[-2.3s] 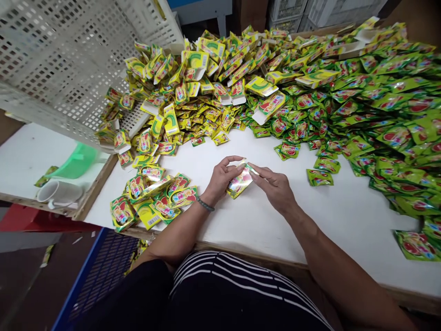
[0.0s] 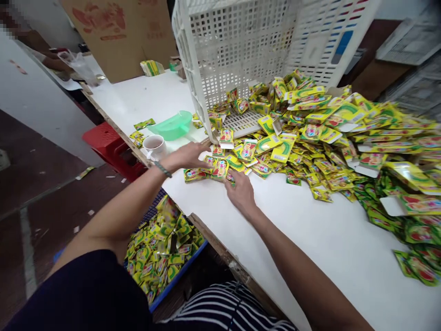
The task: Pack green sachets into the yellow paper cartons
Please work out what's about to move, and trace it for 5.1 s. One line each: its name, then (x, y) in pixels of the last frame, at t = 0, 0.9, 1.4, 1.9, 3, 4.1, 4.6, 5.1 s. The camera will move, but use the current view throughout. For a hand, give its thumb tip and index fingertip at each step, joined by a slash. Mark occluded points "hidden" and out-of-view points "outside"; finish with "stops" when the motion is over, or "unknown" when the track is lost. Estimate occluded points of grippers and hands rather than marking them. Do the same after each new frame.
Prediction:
yellow paper carton: (283, 147) (283, 147) (290, 192) (287, 238) stops
yellow paper carton: hidden hidden hidden (327, 187) (327, 187) (327, 187) (327, 187) (299, 213)
right hand: (221, 181)/(222, 171) (223, 164)/(227, 153) (291, 190)/(293, 179) (321, 211)/(331, 200) (303, 217)/(312, 204) (310, 190)/(306, 181) (344, 222)/(333, 211) (366, 256)/(356, 238)

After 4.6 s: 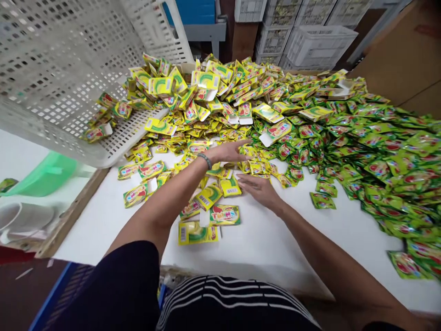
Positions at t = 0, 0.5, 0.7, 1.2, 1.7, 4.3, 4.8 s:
yellow paper carton: (198, 234) (198, 234) (198, 234) (198, 234) (198, 234) (266, 227) (263, 230)
yellow paper carton: (225, 215) (220, 195) stops
small bunch of green and yellow sachets: hidden hidden hidden (284, 195) (289, 203) (276, 199) (270, 209)
left hand: (249, 162)/(250, 146) (212, 206)/(221, 193) (224, 197)/(228, 179) (267, 180)/(260, 172) (274, 203)/(260, 198) (274, 222)/(262, 207) (275, 230)/(266, 215)
right hand: (241, 184)/(236, 177) (263, 200)/(254, 190) (313, 194)/(307, 193) (280, 195)/(284, 184) (288, 203)/(284, 191) (276, 201)/(272, 192) (267, 214)/(262, 205)

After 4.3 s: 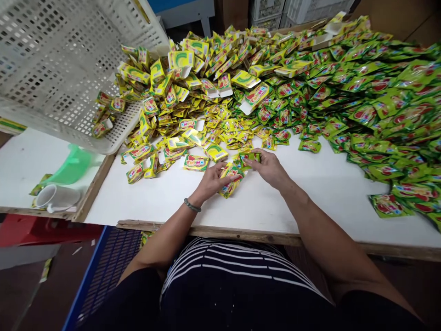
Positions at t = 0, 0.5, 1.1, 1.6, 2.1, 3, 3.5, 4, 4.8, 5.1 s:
yellow paper carton: (231, 181) (231, 185) (227, 185) (221, 179) (222, 183) (221, 183) (180, 193) (150, 198) (145, 200) (145, 200)
yellow paper carton: hidden hidden hidden hidden hidden hidden hidden hidden (254, 179) (231, 167)
small bunch of green and yellow sachets: (247, 160) (243, 171) hidden hidden hidden hidden hidden hidden hidden hidden
green sachet: hidden hidden hidden hidden hidden (381, 203) (381, 203) (316, 202) (246, 201) (246, 201)
left hand: (238, 177)/(234, 169) (240, 184)/(238, 176) (238, 181)/(234, 173) (225, 167)/(222, 159) (231, 173)/(221, 164) (229, 170)/(228, 162) (189, 181)/(190, 180) (158, 180)/(154, 179) (251, 196)/(252, 163) (234, 178)/(231, 157)
right hand: (243, 160)/(245, 156) (240, 175)/(237, 168) (238, 172)/(236, 172) (233, 169)/(233, 166) (232, 171)/(228, 170) (228, 174)/(222, 169) outside/(399, 174) unknown

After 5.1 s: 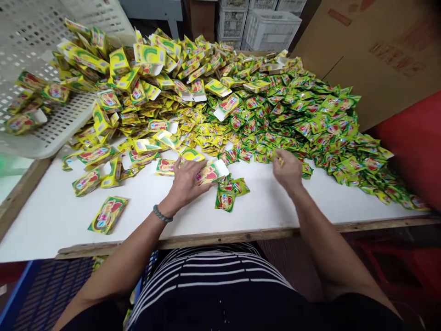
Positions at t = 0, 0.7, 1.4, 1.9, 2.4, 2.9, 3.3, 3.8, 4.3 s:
yellow paper carton: (211, 173) (192, 194) (180, 200) (186, 202) (177, 200) (176, 198) (178, 201) stops
small bunch of green and yellow sachets: (278, 159) (217, 184) (202, 183) (199, 188) (192, 186) (204, 182) (194, 181) stops
left hand: (214, 184)/(210, 163) (197, 209)/(190, 187) (189, 194)/(192, 191) (194, 199)/(195, 195) (185, 190)/(185, 186) (182, 190)/(178, 181) (184, 193)/(183, 181) stops
right hand: (271, 164)/(269, 153) (216, 183)/(215, 172) (195, 179)/(200, 177) (197, 185)/(194, 181) (193, 181)/(192, 173) (205, 177)/(211, 178) (195, 176)/(199, 175) (191, 181)/(197, 177) (190, 184)/(196, 176)

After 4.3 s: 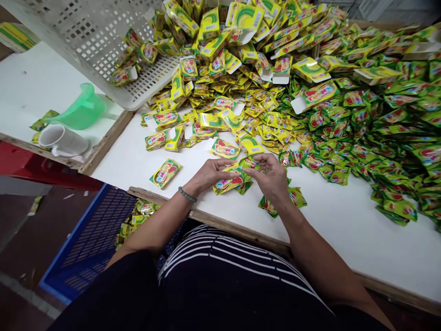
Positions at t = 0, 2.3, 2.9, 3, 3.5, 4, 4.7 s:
yellow paper carton: (229, 181) (235, 172) (236, 168) (235, 168) (232, 177) (231, 178) (174, 180)
left hand: (239, 176)/(238, 163) (240, 170)/(238, 160) (242, 170)/(235, 149) (240, 169)/(235, 151) (240, 168)/(230, 159) (237, 167)/(232, 159) (196, 156)/(189, 147)
right hand: (245, 167)/(252, 162) (244, 167)/(244, 161) (244, 167)/(250, 156) (242, 167)/(243, 160) (241, 167)/(235, 163) (242, 171)/(236, 164) (234, 183)/(240, 176)

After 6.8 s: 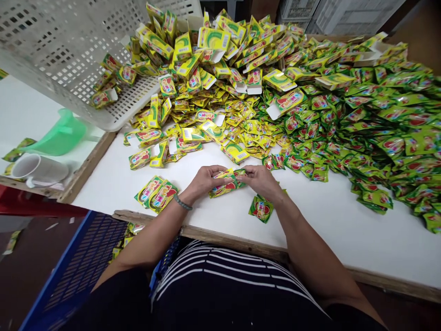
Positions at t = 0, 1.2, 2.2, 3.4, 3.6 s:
yellow paper carton: (225, 184) (215, 179) (223, 180) stops
left hand: (233, 182)/(230, 174) (221, 174)/(218, 172) (232, 174)/(229, 168) (227, 167)/(221, 161) (229, 169)/(223, 164)
right hand: (234, 177)/(239, 180) (244, 166)/(249, 165) (237, 172)/(232, 160) (232, 170)/(227, 167) (230, 171)/(230, 169)

